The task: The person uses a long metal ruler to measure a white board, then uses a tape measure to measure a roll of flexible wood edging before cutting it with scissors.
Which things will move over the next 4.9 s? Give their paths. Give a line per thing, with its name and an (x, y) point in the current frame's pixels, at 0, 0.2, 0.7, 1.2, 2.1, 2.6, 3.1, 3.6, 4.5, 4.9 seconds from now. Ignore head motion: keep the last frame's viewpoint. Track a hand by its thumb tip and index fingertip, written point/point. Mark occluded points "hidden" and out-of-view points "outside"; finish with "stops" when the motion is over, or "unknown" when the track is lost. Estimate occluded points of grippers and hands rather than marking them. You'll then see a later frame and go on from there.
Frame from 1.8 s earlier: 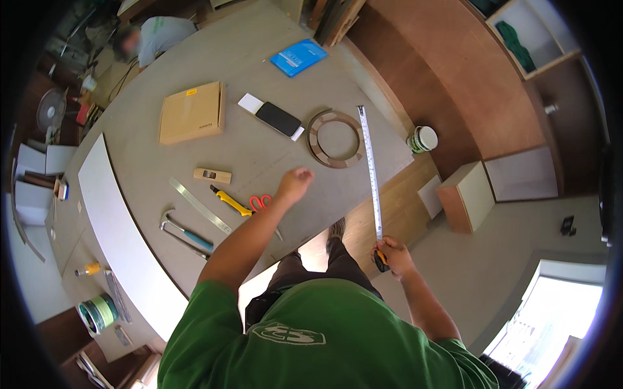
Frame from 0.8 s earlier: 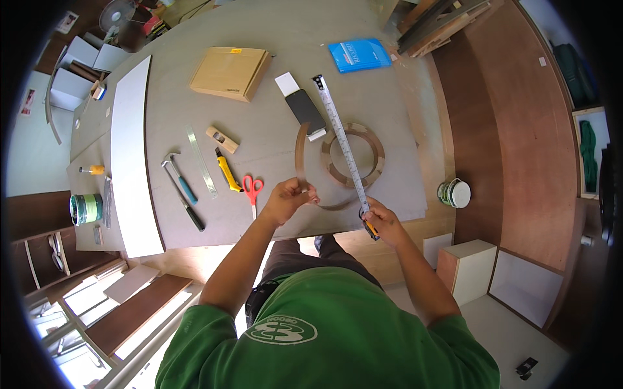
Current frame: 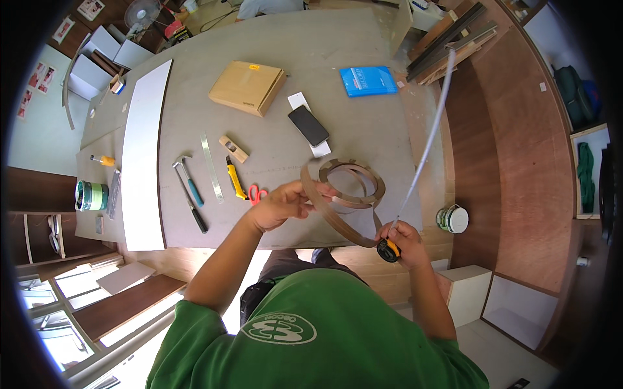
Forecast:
black and orange tape measure: (388, 250) (396, 250) (419, 235) (483, 224) (539, 250) (561, 294) (553, 343) (489, 316) (368, 249) (291, 275)
roll of brown wood edging: (351, 184) (355, 186) (357, 194) (342, 203) (284, 186) (353, 162) (371, 136) (363, 144) (316, 180) (320, 180)
left hand: (316, 208)/(326, 187) (335, 222)/(331, 195) (352, 232)/(358, 217) (322, 209)/(322, 201) (270, 184)/(266, 184) (334, 161)/(331, 164) (353, 139)/(350, 141) (358, 175)/(356, 175) (146, 267)/(155, 266) (216, 264)/(217, 245)
right hand: (391, 230)/(386, 236) (405, 228)/(398, 235) (434, 213)/(427, 218) (494, 204)/(487, 204) (548, 235)/(546, 223) (570, 283)/(571, 273) (565, 333)/(567, 323) (520, 289)/(511, 281) (368, 220)/(364, 220) (286, 256)/(289, 255)

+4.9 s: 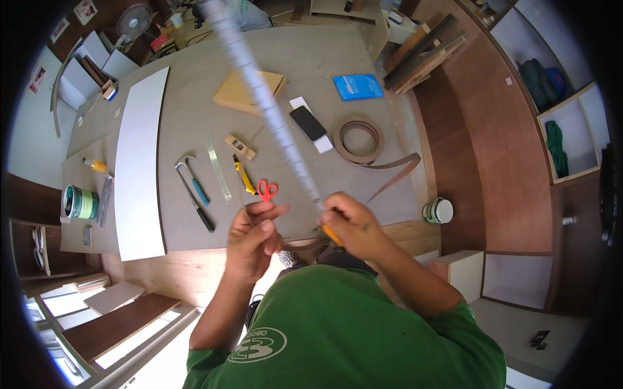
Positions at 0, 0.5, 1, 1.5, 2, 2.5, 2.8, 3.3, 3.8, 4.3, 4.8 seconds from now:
black and orange tape measure: (331, 234) (330, 223) (337, 208) (325, 217) (323, 218) (278, 222) (186, 258) (153, 331) (109, 363) (171, 264) (160, 249)
roll of brown wood edging: (358, 139) (371, 131) (369, 130) (360, 137) (360, 141) (361, 139) (380, 132) (381, 173) (372, 162) (309, 178) (200, 209)
left hand: (262, 226)/(263, 206) (290, 212)/(289, 217) (329, 192)/(332, 189) (315, 204)/(319, 203) (313, 204)/(317, 203) (266, 209)/(271, 207) (170, 250)/(177, 237) (137, 330)/(140, 326) (93, 360)/(96, 354) (143, 258)/(148, 251) (145, 253)/(149, 245)
right hand: (326, 216)/(328, 215) (321, 203)/(323, 205) (332, 187)/(331, 189) (368, 150)/(375, 152) (372, 157)/(379, 156) (379, 165)/(370, 163) (384, 142)/(378, 138) (372, 174)/(366, 174) (346, 162)/(342, 155) (185, 244)/(178, 223) (164, 267)/(155, 243)

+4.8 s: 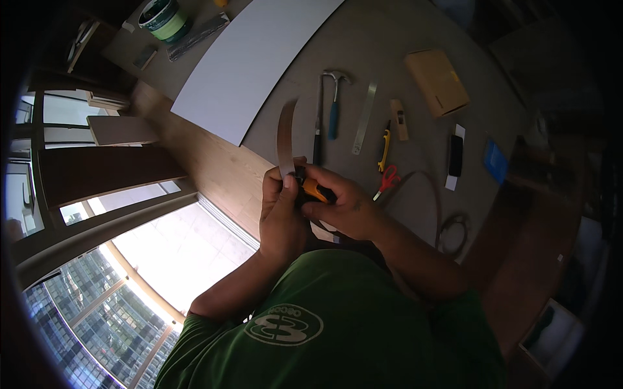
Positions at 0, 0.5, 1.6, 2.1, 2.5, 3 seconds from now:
black and orange tape measure: (313, 191) (373, 187) (436, 235) (385, 221) (377, 202) (359, 205)
roll of brown wood edging: (452, 235) (474, 225) (463, 236) (454, 225) (425, 188) (446, 190)
left hand: (284, 178)/(298, 171) (269, 171)/(267, 164) (161, 91)/(163, 86) (180, 68)/(175, 62) (181, 57)/(195, 53) (182, 48)/(191, 50)
right hand: (302, 215)/(298, 168) (380, 183)/(364, 165) (425, 236)/(425, 241) (377, 217)/(377, 226) (365, 196)/(372, 210) (349, 195)/(357, 210)

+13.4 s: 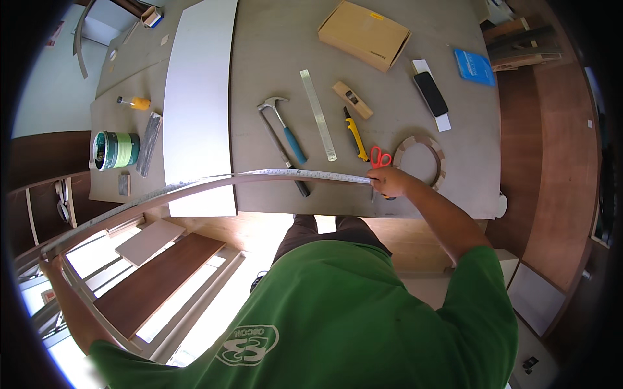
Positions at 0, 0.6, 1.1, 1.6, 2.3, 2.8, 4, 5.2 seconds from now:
black and orange tape measure: (386, 189) (381, 182) (381, 182) (381, 182) (381, 182) (376, 185) (432, 242) (471, 159)
left hand: (42, 248)/(44, 240) (153, 201)/(155, 195) (357, 185)/(351, 182) (356, 180)/(336, 172) (360, 180)/(344, 173) (363, 181)/(351, 182) (353, 186)/(346, 186) (350, 186)/(341, 184)
right hand: (373, 184)/(373, 185) (371, 179)/(369, 181) (371, 178)/(370, 182) (366, 178)/(366, 182) (368, 177)/(366, 181) (363, 177)/(360, 181) (417, 224)/(416, 232) (384, 168)/(376, 163)

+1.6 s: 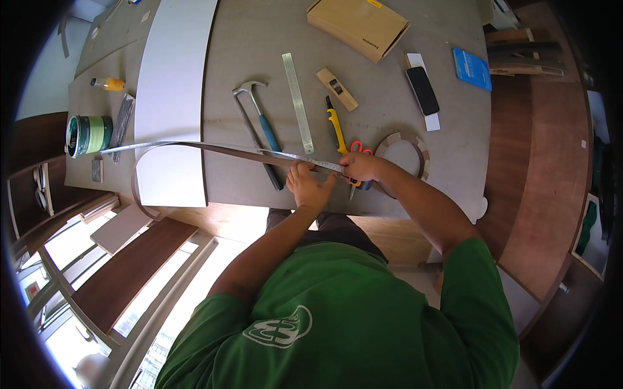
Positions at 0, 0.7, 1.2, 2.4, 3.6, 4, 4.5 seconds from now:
black and orange tape measure: (359, 181) (360, 181) (353, 183) (410, 252) (457, 164) stops
red-handled scissors: (358, 160) (358, 160) (358, 160) (358, 160) (358, 165) (357, 152) (347, 231)
left hand: (332, 176)/(312, 166) (336, 176)/(320, 167) (340, 177)/(327, 177) (329, 182)/(321, 180) (325, 180)/(316, 178) stops
right hand: (343, 173)/(343, 178) (345, 173)/(343, 177) (340, 172)/(336, 176) (395, 230)/(393, 238) (363, 164)/(355, 158) (376, 151)/(372, 146) (342, 237)/(341, 238)

